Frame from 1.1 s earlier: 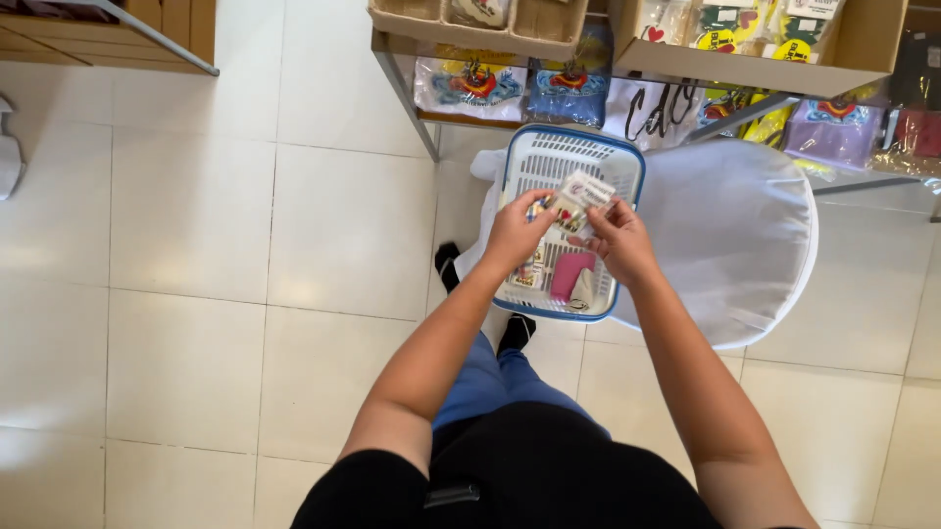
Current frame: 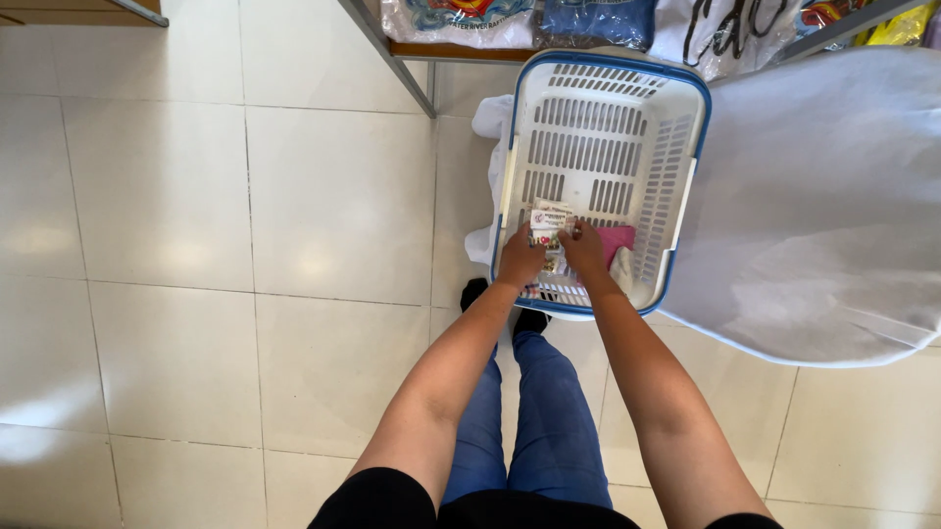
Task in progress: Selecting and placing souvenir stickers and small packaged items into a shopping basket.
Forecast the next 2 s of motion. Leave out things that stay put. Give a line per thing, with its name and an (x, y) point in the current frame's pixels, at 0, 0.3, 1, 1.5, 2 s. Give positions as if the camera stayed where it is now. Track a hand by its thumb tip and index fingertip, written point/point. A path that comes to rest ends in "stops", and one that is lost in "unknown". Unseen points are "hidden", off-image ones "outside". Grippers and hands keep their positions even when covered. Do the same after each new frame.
white-carded souvenir packet: (550, 231) (548, 232) (548, 274) (549, 311) (549, 311)
small multicolored plaid cloth: hidden hidden (541, 284) (614, 353) (545, 185)
left hand: (544, 246)/(533, 224) (554, 247)/(538, 233) (559, 277)/(538, 236) (676, 418)/(637, 315) (581, 206)/(564, 170)
right hand: (559, 231)/(573, 224) (558, 243)/(566, 243) (564, 277)/(560, 259) (628, 345)/(606, 311) (594, 161)/(577, 159)

